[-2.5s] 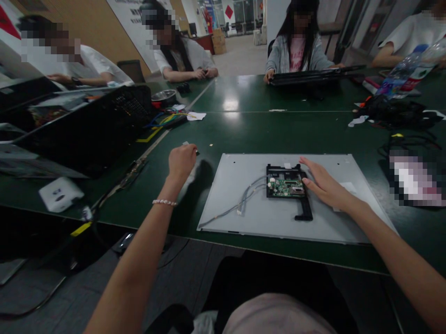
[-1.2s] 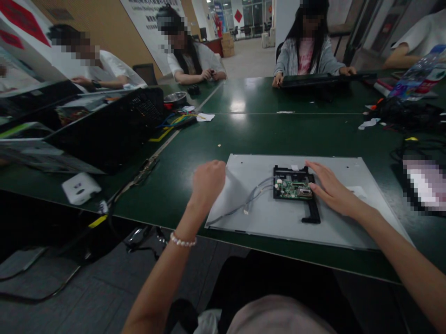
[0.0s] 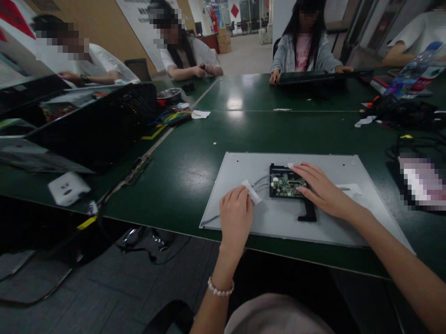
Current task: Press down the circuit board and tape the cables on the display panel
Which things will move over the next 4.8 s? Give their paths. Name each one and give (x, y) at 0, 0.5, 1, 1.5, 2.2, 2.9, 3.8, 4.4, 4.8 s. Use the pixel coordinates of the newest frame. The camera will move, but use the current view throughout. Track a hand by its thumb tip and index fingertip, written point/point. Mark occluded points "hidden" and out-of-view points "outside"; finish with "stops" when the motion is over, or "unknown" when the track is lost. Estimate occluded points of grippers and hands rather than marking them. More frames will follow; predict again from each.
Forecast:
grey display panel: (298, 198) (298, 198) (298, 198) (298, 198) (298, 198) (298, 198) (275, 196) (258, 192) (241, 188)
long white tape strip: (251, 192) (252, 195) (249, 188) (253, 190) (252, 190) (170, 176) stops
left hand: (247, 198)/(250, 193) (249, 200)/(255, 198) (250, 198)/(253, 189) (252, 195)/(253, 185) (249, 195)/(252, 189) (223, 208)/(219, 196) (214, 216)/(213, 202) (216, 211)/(203, 196) (199, 204)/(186, 190)
right hand: (300, 190)/(290, 169) (274, 214)/(263, 198) (263, 224)/(255, 208) (264, 226)/(258, 211) (360, 188)/(363, 171) (382, 197)/(382, 180) (367, 193)/(360, 180) (323, 198)/(322, 180) (300, 200)/(295, 180)

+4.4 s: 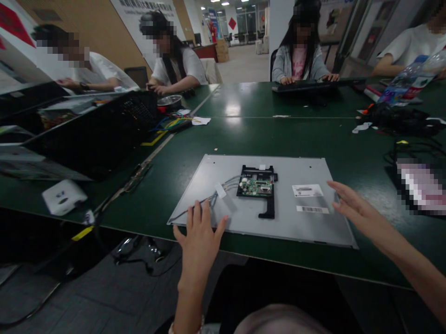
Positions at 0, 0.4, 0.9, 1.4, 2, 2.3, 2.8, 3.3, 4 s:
grey display panel: (264, 198) (247, 193) (230, 192) (220, 190) (216, 188) stops
green circuit board in black bracket: (256, 186) (256, 186) (256, 186) (256, 186) (256, 186) (256, 186) (212, 172) (202, 161) (203, 163)
long white tape strip: (220, 188) (220, 188) (220, 188) (220, 188) (220, 188) (220, 188) (220, 188) (220, 188) (177, 180)
left hand: (222, 217)/(208, 202) (205, 211)/(191, 196) (189, 205)/(168, 193) (176, 202)/(155, 194) (173, 200)/(153, 194) (171, 199)/(150, 193) (216, 189)/(204, 171) (211, 171)/(199, 160) (183, 183)/(179, 173)
right hand: (331, 203)/(328, 185) (308, 205)/(301, 185) (284, 207)/(277, 184) (269, 211)/(262, 187) (268, 210)/(261, 187) (263, 213)/(257, 188) (259, 218)/(254, 196) (255, 223)/(249, 203) (255, 222)/(249, 203)

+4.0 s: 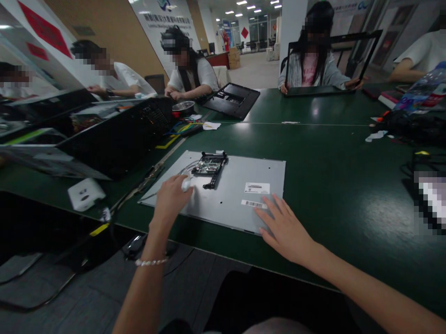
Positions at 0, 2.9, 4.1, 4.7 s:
grey display panel: (223, 190) (223, 190) (244, 203) (262, 211)
long white tape strip: (187, 184) (213, 148) stops
left hand: (192, 186)/(189, 177) (178, 163)/(179, 163) (186, 167)/(186, 166) (194, 172)/(196, 170)
right hand: (261, 231)/(256, 211) (321, 182)/(309, 173) (350, 198)/(343, 181) (375, 208)/(370, 189)

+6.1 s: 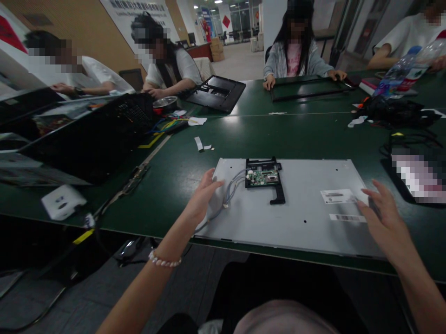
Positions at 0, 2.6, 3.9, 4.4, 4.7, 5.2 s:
green circuit board in black bracket: (263, 176) (263, 176) (280, 186) stops
left hand: (223, 181)/(218, 170) (254, 161)/(246, 130) (268, 203)/(275, 165) (243, 202)/(244, 168) (243, 205)/(245, 171) (252, 205)/(251, 170)
right hand: (358, 203)/(373, 183) (301, 176)/(300, 142) (294, 197)/(292, 160) (305, 177)/(302, 159) (304, 181)/(301, 163) (299, 193)/(298, 160)

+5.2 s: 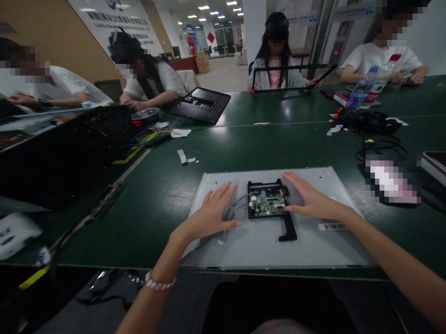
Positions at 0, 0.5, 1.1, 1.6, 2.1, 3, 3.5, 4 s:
small white tape piece: (192, 160) (192, 160) (195, 161) hidden hidden (276, 182) stops
left hand: (239, 224)/(237, 186) (252, 221)/(259, 181) (200, 166)/(200, 160) (198, 158)/(192, 158) (218, 160)/(220, 161) (272, 185)/(273, 187) stops
right hand: (286, 207)/(283, 173) (288, 216)/(279, 177) (289, 207)/(284, 176) (289, 205)/(285, 174) (289, 206)/(284, 175) (290, 215)/(283, 178) (290, 215)/(284, 176) (285, 210)/(279, 178)

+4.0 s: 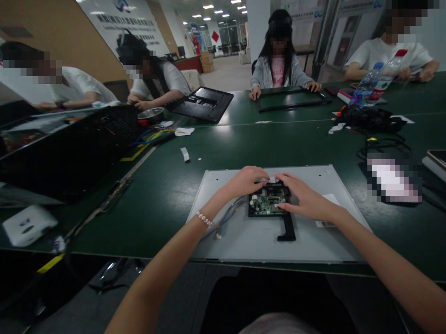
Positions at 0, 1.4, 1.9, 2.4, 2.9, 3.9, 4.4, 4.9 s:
long white tape strip: (185, 154) (184, 154) (210, 183) (227, 209) (228, 214) (229, 219) (224, 212) (223, 207)
left hand: (266, 182)/(270, 183) (183, 162)/(184, 161) (204, 195)/(211, 195) (231, 229)/(237, 226) (223, 221)/(227, 217) (227, 222)/(224, 207) (224, 219)/(219, 204) (215, 213)/(213, 200)
right hand: (280, 206)/(275, 175) (287, 195)/(280, 173) (287, 195)/(278, 173) (258, 230)/(243, 207) (247, 239)/(233, 220) (255, 274)/(240, 249) (381, 231)/(375, 212) (363, 213)/(361, 200)

